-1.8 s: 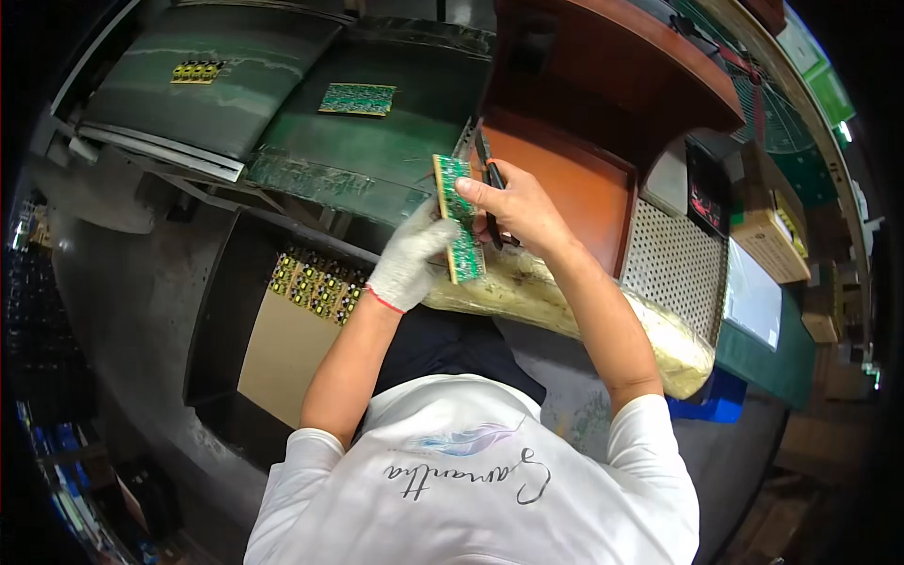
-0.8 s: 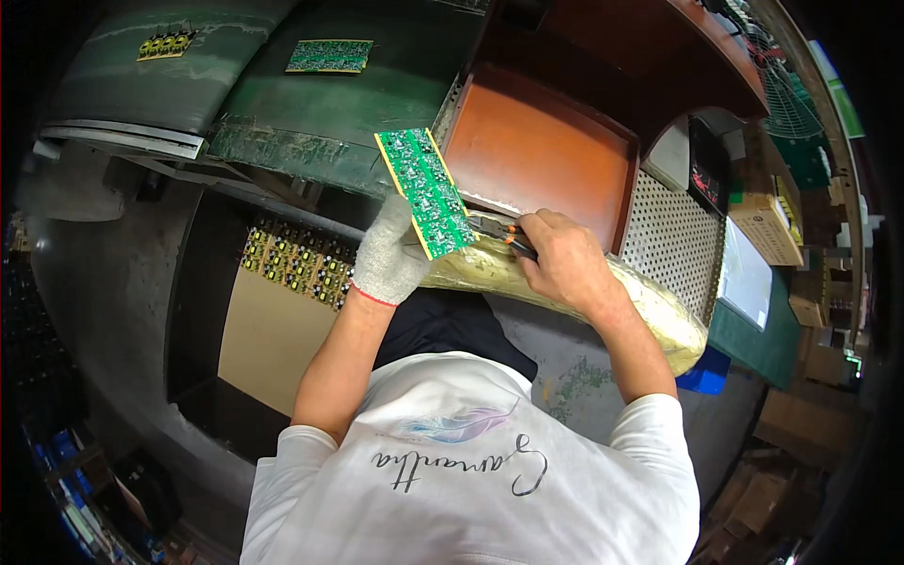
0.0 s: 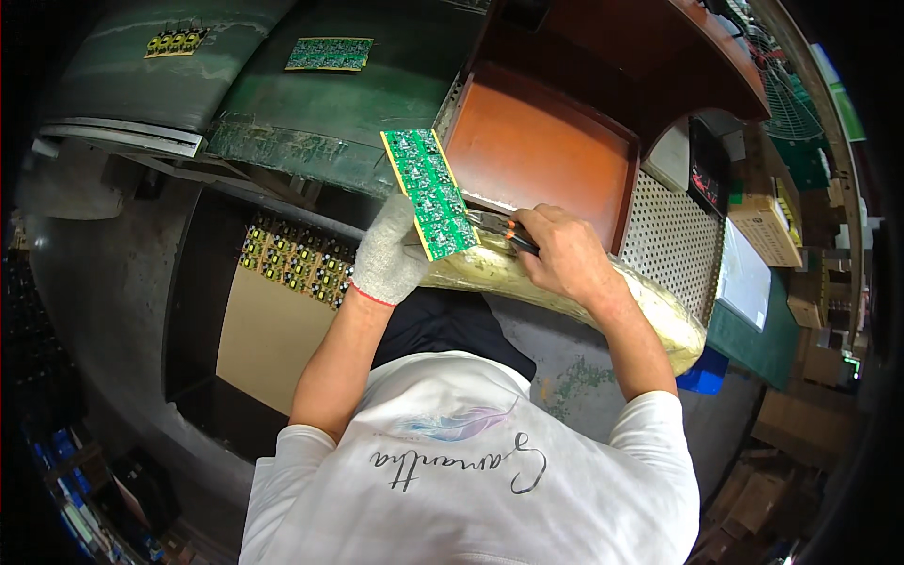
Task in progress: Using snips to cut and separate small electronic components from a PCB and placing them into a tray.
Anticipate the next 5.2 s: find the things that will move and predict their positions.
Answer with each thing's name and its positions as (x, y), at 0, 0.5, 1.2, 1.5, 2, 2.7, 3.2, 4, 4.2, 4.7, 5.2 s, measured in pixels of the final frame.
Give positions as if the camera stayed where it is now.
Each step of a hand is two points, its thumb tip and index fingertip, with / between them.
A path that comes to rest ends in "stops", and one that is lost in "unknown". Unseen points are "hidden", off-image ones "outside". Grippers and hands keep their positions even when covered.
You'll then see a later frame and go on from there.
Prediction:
black and orange snips: (508, 229) (508, 230) (501, 205) (499, 205) (493, 179) (488, 163) (491, 157) (497, 150) (508, 144) stops
green circuit board with yellow components: (429, 194) (429, 194) (430, 194) (430, 195) (429, 195) (432, 197) (431, 202) (358, 215) (251, 260) (319, 339) (326, 345)
left hand: (403, 193)/(432, 172) (402, 194)/(432, 174) (410, 200)/(437, 180) (414, 199)/(439, 177) (408, 201)/(439, 170) (425, 208)/(443, 173) (415, 210)/(446, 176) (353, 221)/(393, 181) (259, 268)/(279, 230) (335, 356)/(315, 331) (325, 339)/(313, 322)
right hand: (529, 249)/(523, 222) (527, 250)/(527, 230) (522, 229)/(519, 204) (520, 228)/(516, 204) (512, 202)/(509, 176) (509, 190)/(507, 162) (512, 181)/(506, 149) (509, 168)/(502, 142) (515, 156)/(514, 140) (502, 157)/(510, 149) (503, 151)/(513, 147)

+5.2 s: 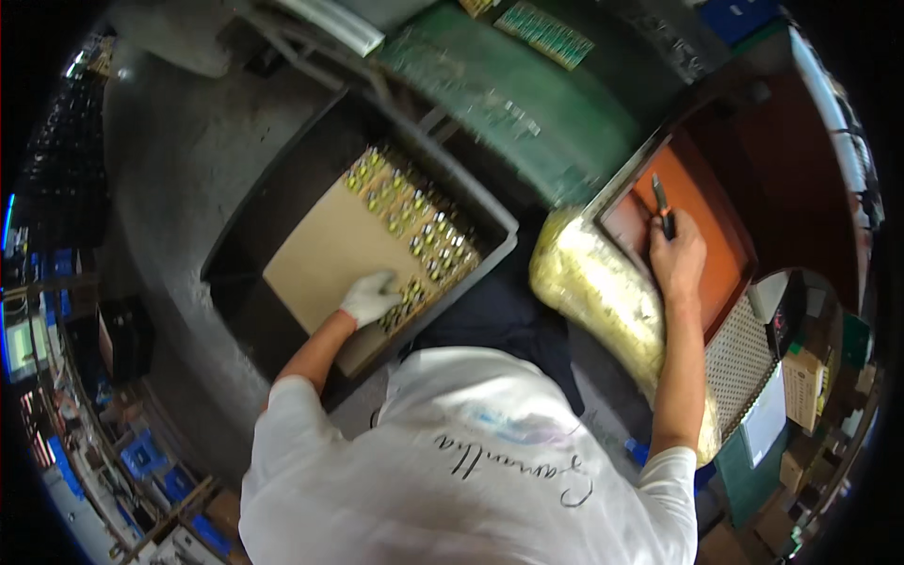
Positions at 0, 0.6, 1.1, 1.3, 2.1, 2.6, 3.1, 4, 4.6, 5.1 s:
black and orange snips: (664, 209) (710, 215) (702, 214) (684, 212) (632, 263) (664, 258) (639, 290) (631, 304) (631, 297) (634, 273)
green circuit board with yellow components: (403, 305) (422, 307) stops
green circuit board with yellow components: (544, 34) (548, 38) (581, 56) (609, 153) (585, 315) (585, 244) (597, 240) stops
left hand: (397, 295)/(390, 272) (524, 33)/(554, 11) (564, 72)/(573, 26) (580, 159)/(607, 114) (579, 293)/(619, 276) (571, 192)/(605, 210) (572, 186)/(612, 205) (576, 205)/(603, 208) (569, 199)/(606, 207) (566, 198)/(604, 205)
right hand: (659, 219)/(667, 220) (698, 214)/(689, 204) (690, 213)/(680, 205) (676, 218)/(658, 211) (626, 287)/(603, 273) (640, 280)/(642, 264) (640, 314)/(648, 292) (638, 331)/(644, 314) (641, 321)/(647, 297) (644, 299)/(648, 272)

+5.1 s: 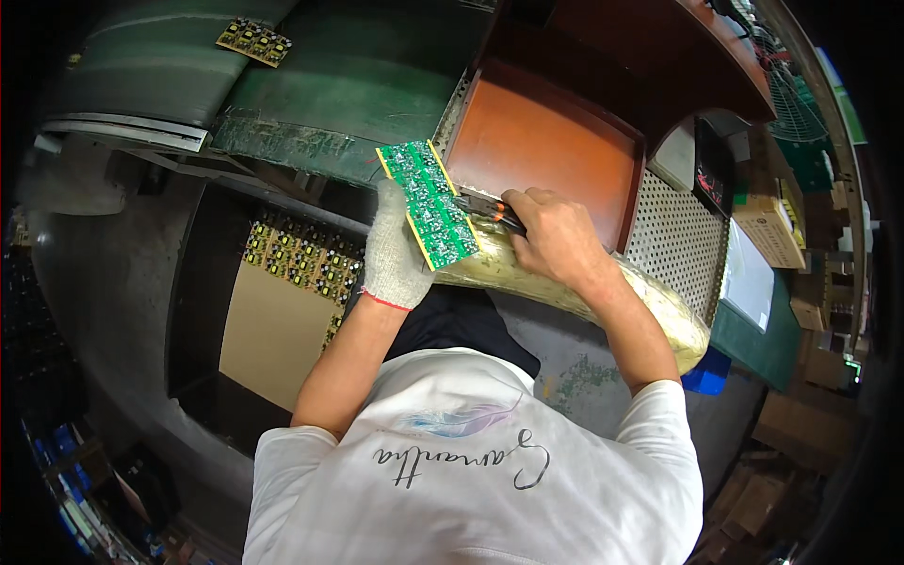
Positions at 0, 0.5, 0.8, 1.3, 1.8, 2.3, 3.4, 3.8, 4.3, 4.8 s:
black and orange snips: (499, 210) (498, 212) (499, 211) (498, 208) (492, 192) (489, 198) (490, 170) (490, 175) (493, 166) (500, 148)
green circuit board with yellow components: (428, 205) (429, 204) (432, 206) (428, 208) (433, 208) (437, 209) (437, 212) (441, 213) (440, 214) (307, 240)
left hand: (376, 181)/(428, 166) (384, 186)/(430, 173) (389, 190)/(431, 177) (381, 188)/(431, 176) (389, 188)/(438, 180) (410, 198)/(436, 186) (390, 196)/(443, 182) (407, 195)/(449, 182) (399, 196)/(448, 185) (263, 240)/(341, 204)
right hand: (522, 229)/(513, 202) (520, 234)/(522, 219) (521, 236)/(520, 214) (521, 227)/(514, 202) (516, 210)/(518, 194) (513, 221)/(510, 197) (508, 191)/(511, 173) (506, 194)/(512, 182) (511, 186)/(507, 161) (504, 159)/(498, 139)

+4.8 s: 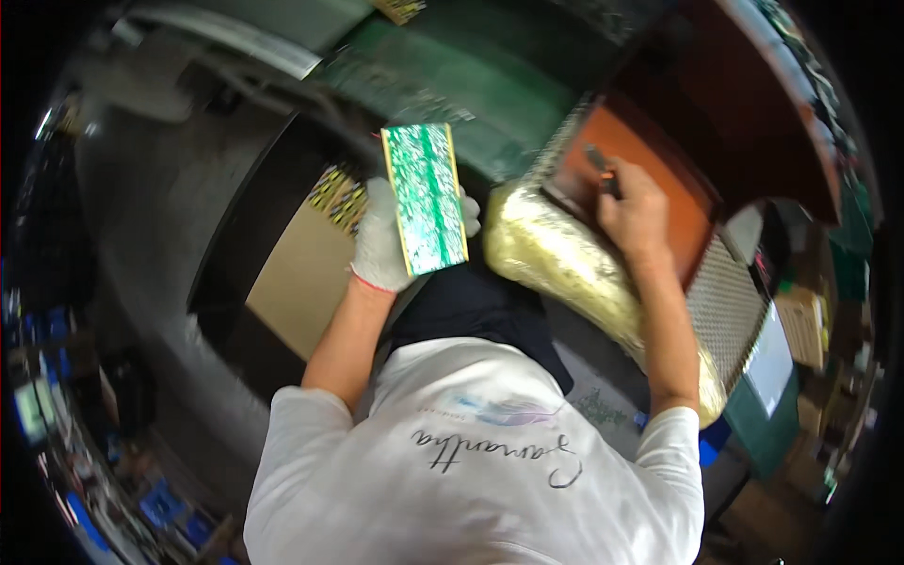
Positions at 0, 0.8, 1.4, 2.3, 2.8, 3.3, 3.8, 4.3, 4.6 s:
black and orange snips: (606, 172) (605, 165) (601, 164) (649, 160) (655, 155) (641, 151) (647, 160) (644, 163) (643, 176)
green circuit board with yellow components: (425, 198) (358, 288) stops
green circuit board with yellow components: (400, 7) (400, 7) (400, 7) (400, 7) outside (537, 58) (646, 231) (627, 222) (585, 200)
left hand: (369, 184)/(451, 174) (367, 294)/(355, 271) (331, 301)/(327, 309) (320, 126)/(319, 120) (389, 14)/(390, 13) (502, 90)/(521, 75) (590, 229)/(603, 218) (610, 206)/(608, 179) (536, 179)/(559, 168)
right hand: (607, 184)/(607, 164) (602, 175)/(612, 172) (600, 175)/(607, 171) (631, 161)/(623, 153) (643, 157)/(630, 149) (633, 154)/(614, 149) (663, 164)/(612, 148) (628, 161)/(614, 173) (623, 194)/(628, 187)

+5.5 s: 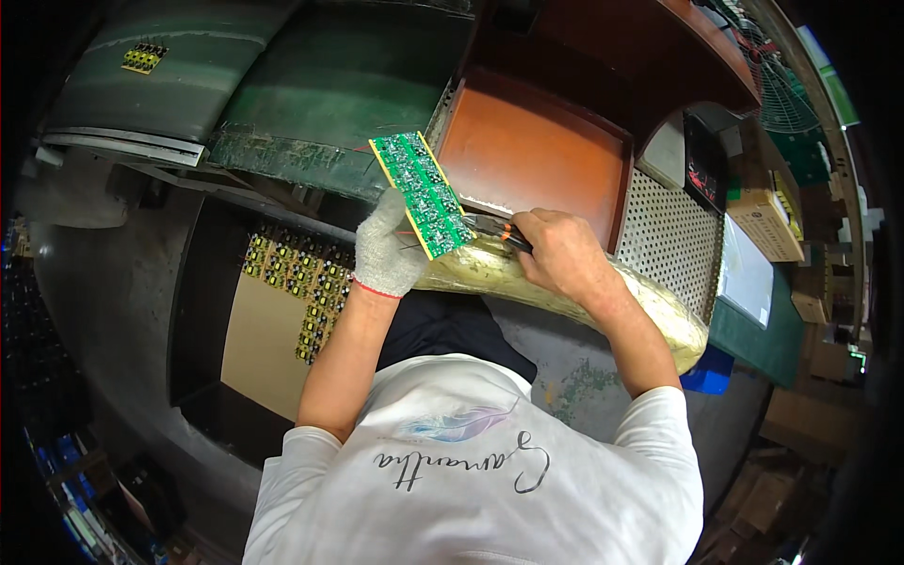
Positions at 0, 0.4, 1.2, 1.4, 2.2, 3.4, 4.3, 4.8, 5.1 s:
black and orange snips: (506, 230) (505, 227) (504, 226) (498, 205) (494, 209) (494, 204) (487, 186) stops
left hand: (385, 185)/(426, 162) (399, 188)/(427, 169) (382, 186)/(427, 167) (390, 188)/(428, 172) (400, 197)/(430, 170) (399, 199)/(430, 176) (402, 195)/(439, 178) (426, 201)/(441, 170) (403, 198)/(441, 179)
right hand: (528, 249)/(526, 232) (524, 248)/(525, 230) (527, 241)/(514, 213) (518, 224)/(511, 199) (517, 231)/(511, 202) (515, 225)/(509, 196) (508, 205)/(504, 184) (503, 212)/(507, 192) (505, 202)/(504, 178)

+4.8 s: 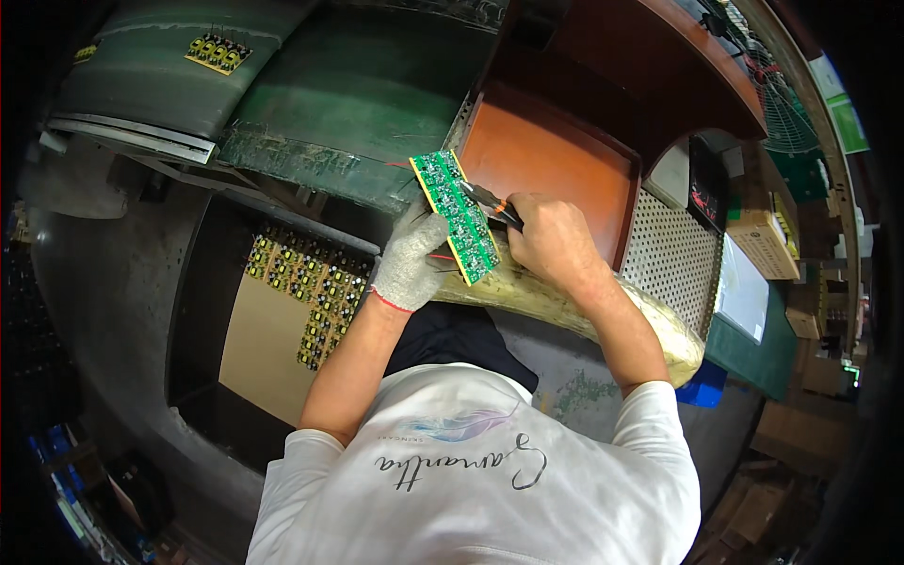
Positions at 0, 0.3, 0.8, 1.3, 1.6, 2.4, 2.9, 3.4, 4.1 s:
black and orange snips: (499, 206) (501, 200) (501, 186) (501, 183) (501, 183) (500, 179) (506, 175) (523, 151) (541, 145)
green circuit board with yellow components: (455, 218) (450, 220) (452, 221) (453, 221) (456, 221) (457, 224) (458, 225) (434, 218) (274, 327)
left hand: (446, 216)/(460, 184) (422, 211)/(458, 193) (434, 212)/(461, 197) (437, 215)/(464, 191) (442, 216)/(466, 189) (442, 221)/(467, 190) (438, 217)/(465, 194) (402, 207)/(444, 191) (285, 340)/(264, 319)
right hand: (516, 228)/(521, 209) (519, 219)/(519, 195) (516, 208)/(519, 189) (516, 202)/(520, 182) (515, 203)/(519, 187) (515, 198)/(518, 176) (522, 195)/(523, 172) (527, 165)/(529, 152) (533, 158)/(538, 148)

